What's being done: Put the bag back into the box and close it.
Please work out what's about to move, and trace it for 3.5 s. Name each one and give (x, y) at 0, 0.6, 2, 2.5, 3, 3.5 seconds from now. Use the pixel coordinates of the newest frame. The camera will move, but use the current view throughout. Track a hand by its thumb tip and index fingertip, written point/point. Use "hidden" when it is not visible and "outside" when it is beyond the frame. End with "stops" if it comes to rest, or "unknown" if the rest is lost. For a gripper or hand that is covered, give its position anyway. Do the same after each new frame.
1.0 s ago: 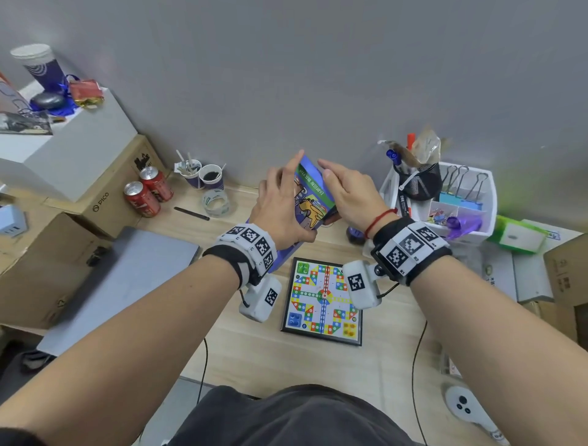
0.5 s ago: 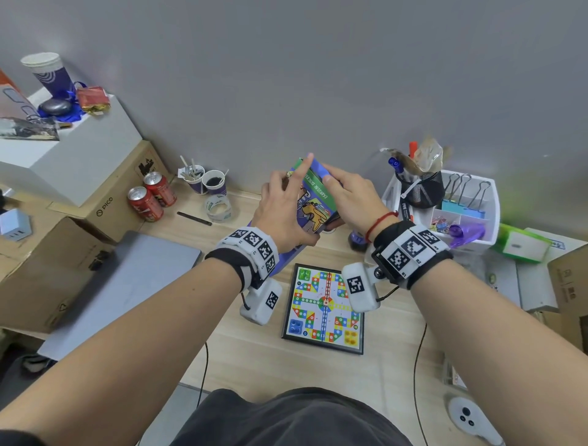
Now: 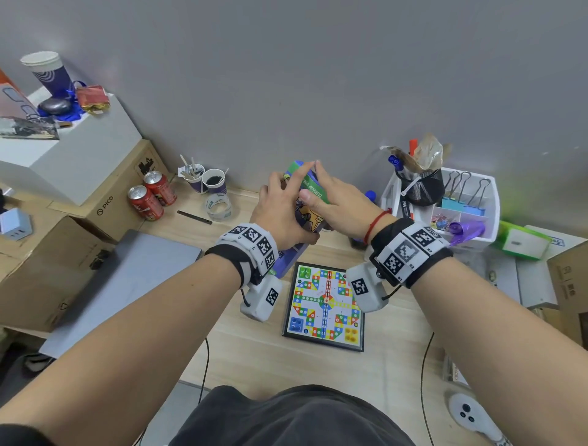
blue and green game box: (303, 210) (299, 215) (286, 210) stops
colorful ludo game board: (326, 304) (326, 304) (326, 304) (326, 302) (326, 304) (311, 309)
left hand: (318, 238)/(310, 165) (318, 231)/(283, 168) (291, 234)/(279, 219) (290, 279)/(289, 283) (301, 290)/(293, 292) (284, 292)/(273, 287)
right hand: (303, 189)/(316, 161) (318, 192)/(315, 190) (308, 227)/(320, 219) (356, 273)/(358, 270) (368, 305)/(366, 303) (352, 311)/(351, 311)

